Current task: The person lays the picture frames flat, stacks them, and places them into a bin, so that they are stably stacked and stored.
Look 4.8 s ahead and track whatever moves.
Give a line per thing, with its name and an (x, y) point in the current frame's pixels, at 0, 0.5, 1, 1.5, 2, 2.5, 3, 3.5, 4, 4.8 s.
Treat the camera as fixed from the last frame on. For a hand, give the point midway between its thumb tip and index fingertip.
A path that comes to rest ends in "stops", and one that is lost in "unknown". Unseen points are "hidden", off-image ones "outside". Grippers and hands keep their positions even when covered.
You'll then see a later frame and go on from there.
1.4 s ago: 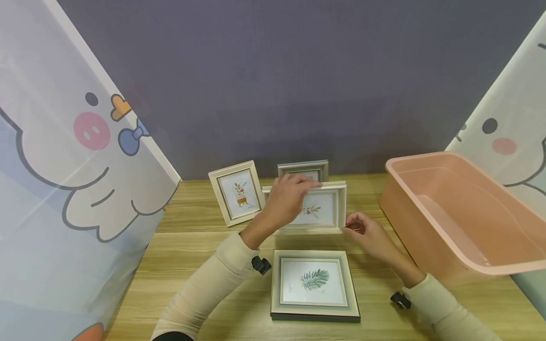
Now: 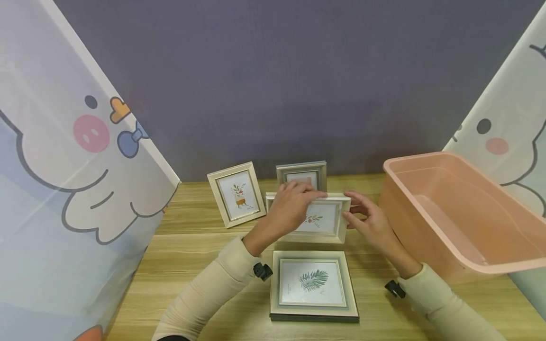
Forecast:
large beige frame with deer picture: (308, 217) (311, 217) (317, 216) (319, 217) (316, 216) (315, 218) (316, 219) (316, 219) (316, 217) (316, 223)
left hand: (318, 200) (318, 201) (300, 201) (284, 203) (279, 194) (277, 190) (279, 192) (279, 193) (279, 197) (279, 202)
right hand: (347, 205) (350, 206) (355, 206) stops

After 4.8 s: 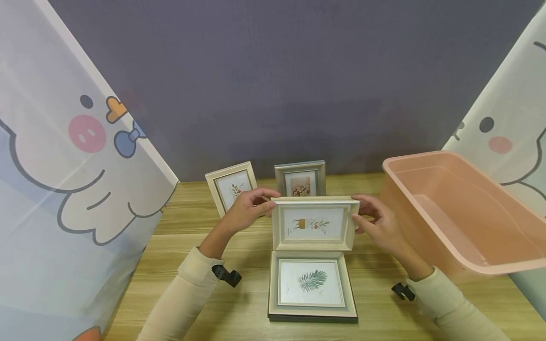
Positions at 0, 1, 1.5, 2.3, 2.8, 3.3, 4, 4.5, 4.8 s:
large beige frame with deer picture: (314, 224) (309, 257) (310, 268) (310, 277) stops
left hand: (277, 202) (273, 228) (274, 240) (274, 248) (274, 250) (274, 250) (274, 243) (272, 214) (274, 204)
right hand: (356, 210) (342, 233) (340, 242) (337, 252) (337, 254) (337, 254) (337, 243) (334, 204) (331, 184)

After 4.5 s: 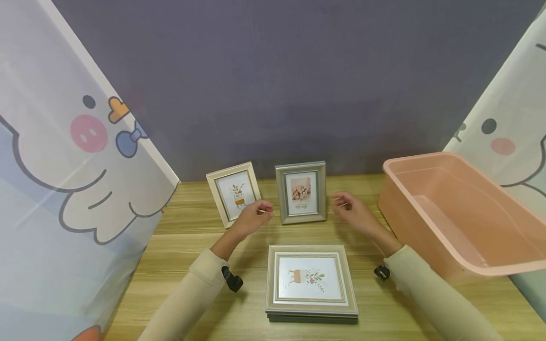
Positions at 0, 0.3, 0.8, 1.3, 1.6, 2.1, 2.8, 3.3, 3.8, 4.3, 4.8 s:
left hand: (273, 214) (274, 204) (280, 199) (283, 205) (283, 205) (283, 205) (282, 199) (278, 194) (276, 188) (276, 179) (279, 176)
right hand: (334, 204) (331, 184) (326, 167) (323, 167) (323, 167) (322, 167) (323, 159) (328, 165) (335, 175) (337, 187) (330, 205)

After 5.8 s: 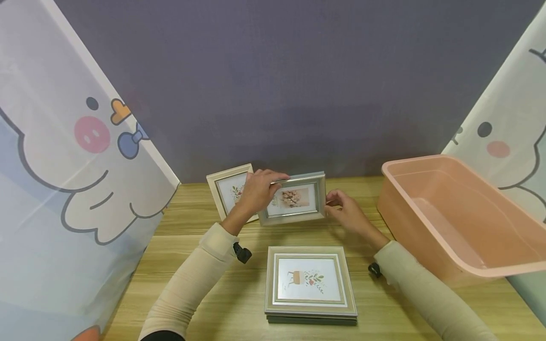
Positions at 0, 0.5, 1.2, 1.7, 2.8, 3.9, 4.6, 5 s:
gray frame with pink bouquet picture: (292, 199) (293, 201) (296, 202) (298, 203) (303, 202) stops
left hand: (286, 183) (288, 185) (291, 187) (286, 189) (270, 180) (269, 180) (270, 186) (270, 185)
right hand: (327, 205) (328, 186) (326, 190) (327, 192) (338, 190) stops

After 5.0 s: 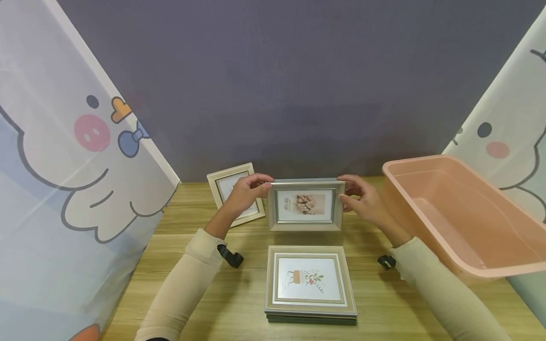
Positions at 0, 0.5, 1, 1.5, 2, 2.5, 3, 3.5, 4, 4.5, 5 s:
gray frame with pink bouquet picture: (305, 205) (307, 228) (308, 257) (308, 268) (308, 274) stops
left hand: (271, 185) (272, 200) (272, 228) (273, 238) (274, 245) (273, 249) (273, 249) (258, 235) (212, 205) (201, 199) (212, 202)
right hand: (340, 189) (341, 203) (339, 231) (339, 243) (339, 248) (339, 251) (338, 249) (317, 218) (294, 182) (269, 165) (253, 162)

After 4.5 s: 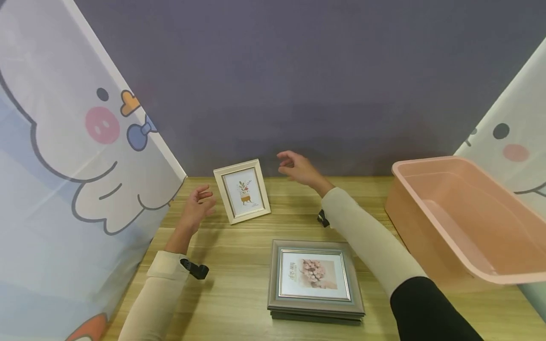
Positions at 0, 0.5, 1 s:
left hand: (207, 195) (218, 198) (219, 199)
right hand: (276, 162) (260, 159) (255, 164)

